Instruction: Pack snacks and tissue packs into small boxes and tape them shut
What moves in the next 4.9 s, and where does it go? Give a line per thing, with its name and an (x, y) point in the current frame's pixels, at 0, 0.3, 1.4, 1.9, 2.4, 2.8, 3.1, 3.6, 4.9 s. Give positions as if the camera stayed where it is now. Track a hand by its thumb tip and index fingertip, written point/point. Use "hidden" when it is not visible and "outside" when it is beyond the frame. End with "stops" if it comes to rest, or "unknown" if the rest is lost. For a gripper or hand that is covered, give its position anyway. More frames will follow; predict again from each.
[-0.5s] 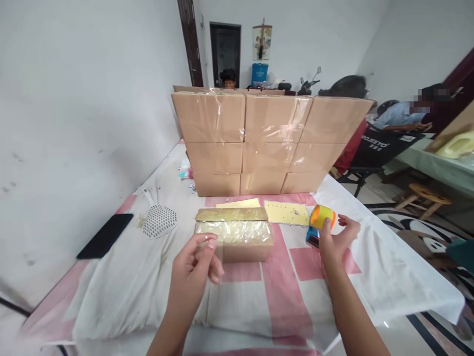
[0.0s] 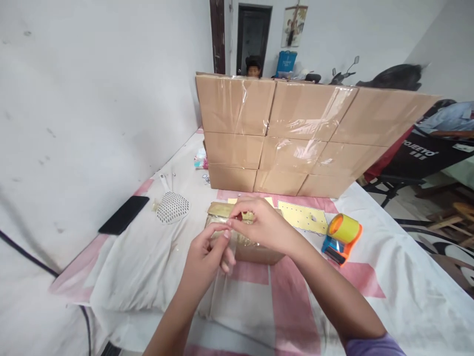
small cardboard box with taped flaps: (248, 240) (248, 240) (248, 230) (241, 241) (235, 267) (235, 263) (235, 259) (235, 254) (238, 248)
small blue-edged white label: hidden hidden hidden (251, 209) (251, 209) (251, 209) (251, 209) (251, 209) (278, 203)
strip of clear tape: (222, 267) (237, 226) hidden hidden hidden hidden hidden hidden hidden
left hand: (232, 231)/(231, 232) (193, 239)/(193, 235) (209, 246)/(215, 231) (201, 260)/(208, 255) (187, 284)/(178, 278) unknown
right hand: (228, 221)/(229, 227) (231, 198)/(235, 208) (256, 182)/(261, 174) (306, 206)/(305, 208) (256, 210)/(251, 207) (261, 207)/(256, 209) (263, 206)/(259, 207) (257, 209)/(253, 205) (282, 202)/(282, 207)

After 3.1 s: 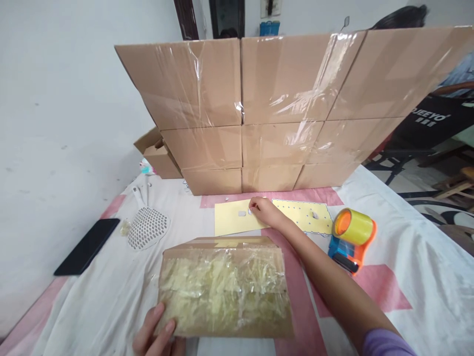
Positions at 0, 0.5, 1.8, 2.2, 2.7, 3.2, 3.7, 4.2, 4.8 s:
small cardboard box with taped flaps: (224, 286) (223, 281) (225, 276) (225, 255) (223, 251) (221, 254) (217, 250) (218, 249) (221, 248)
small blue-edged white label: (242, 214) (242, 214) (269, 210) (286, 249) (281, 255) (282, 254) (278, 254) (280, 251) (276, 250)
right hand: (255, 208)/(250, 211) (248, 214)/(243, 209) (273, 211)/(274, 215) (292, 250)/(287, 254) (285, 257)/(279, 256) (289, 255)/(283, 256) (285, 255)/(280, 254) (286, 249)/(283, 241) (281, 250)/(280, 242)

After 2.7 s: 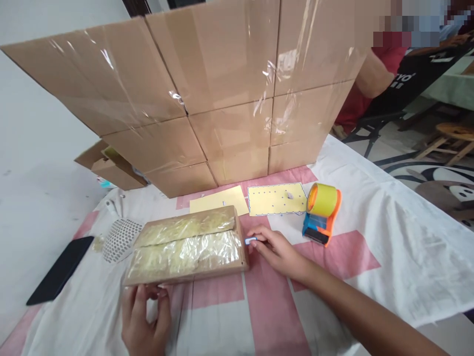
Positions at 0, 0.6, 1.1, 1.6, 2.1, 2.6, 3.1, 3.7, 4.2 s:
small cardboard box with taped flaps: (188, 247) (181, 251) (178, 247) (180, 245) (181, 244) (181, 244) (184, 242) (179, 244) (180, 243)
small blue-edged white label: (250, 240) (248, 239) (246, 239) (248, 236) (244, 236) (242, 235) (244, 238) (234, 239) (233, 236)
left hand: (164, 288)/(151, 283) (161, 296)/(118, 297) (149, 290)/(154, 289) (149, 287)/(156, 288) (150, 285)/(156, 287) (149, 287)/(156, 288) (150, 285)/(158, 287) (146, 286)/(154, 288) (145, 286)/(151, 288)
right hand: (252, 242)/(247, 242) (251, 239)/(248, 241) (248, 239)/(246, 239) (250, 233)/(248, 226) (247, 235)/(246, 228) (244, 238)/(246, 227) (244, 240)/(248, 228) (240, 255)/(228, 252) (240, 261)/(229, 235)

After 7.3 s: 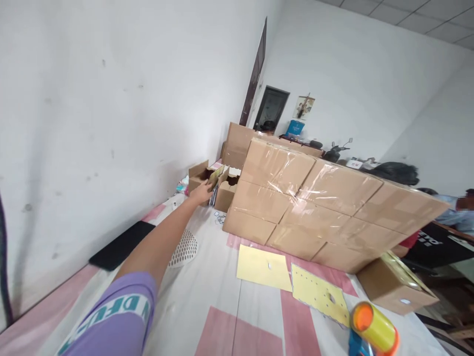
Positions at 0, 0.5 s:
small cardboard box with yellow-taped flaps: (204, 179) (182, 191)
left hand: (213, 193)/(214, 187) (168, 206)/(177, 199)

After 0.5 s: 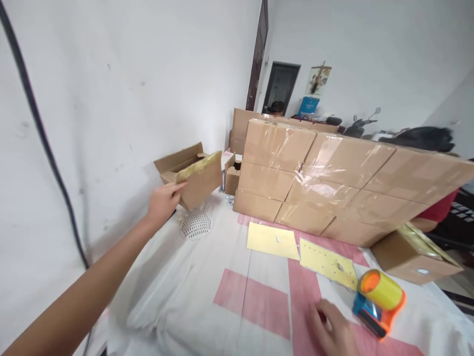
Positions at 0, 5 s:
small cardboard box with yellow-taped flaps: (193, 176) (267, 324)
left hand: (181, 188)/(189, 182) (260, 247)/(253, 253)

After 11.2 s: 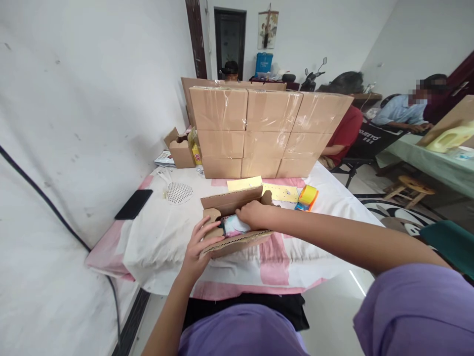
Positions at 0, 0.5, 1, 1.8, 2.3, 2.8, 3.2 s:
small cardboard box with yellow-taped flaps: (236, 222) (236, 225) (241, 230) (242, 229) (239, 229) (239, 226) (240, 225)
left hand: (216, 246)/(225, 239) (214, 244)/(223, 239) (209, 245)/(219, 233) (226, 232)/(235, 221) (239, 238)/(237, 218) (239, 239)/(242, 220) (238, 236)/(241, 219)
right hand: (250, 227)/(240, 216) (244, 232)/(237, 215) (283, 210)/(269, 208) (269, 213)/(256, 212) (272, 217)/(260, 212) (317, 199)/(315, 196) (306, 198)/(305, 201)

